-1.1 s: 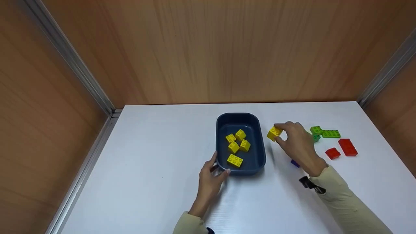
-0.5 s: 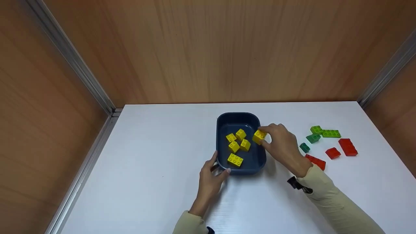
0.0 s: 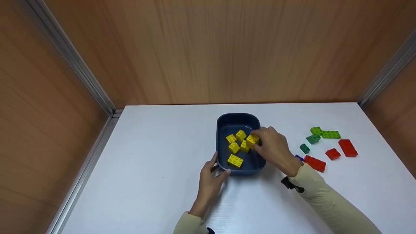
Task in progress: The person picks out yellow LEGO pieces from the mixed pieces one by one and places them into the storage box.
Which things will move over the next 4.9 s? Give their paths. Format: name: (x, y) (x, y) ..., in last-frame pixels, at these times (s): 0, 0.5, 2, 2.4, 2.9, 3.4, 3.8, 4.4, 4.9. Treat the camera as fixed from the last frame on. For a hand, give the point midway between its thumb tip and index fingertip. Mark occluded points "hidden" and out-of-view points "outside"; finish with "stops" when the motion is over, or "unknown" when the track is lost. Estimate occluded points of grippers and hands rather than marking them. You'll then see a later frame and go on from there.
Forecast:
yellow square LEGO brick: (252, 140) (247, 146) (245, 152) (244, 153) (244, 154) (244, 154) stops
right hand: (248, 140) (243, 145) (241, 149) (242, 151) (241, 151) (242, 151) (242, 153) (242, 152) (245, 145)

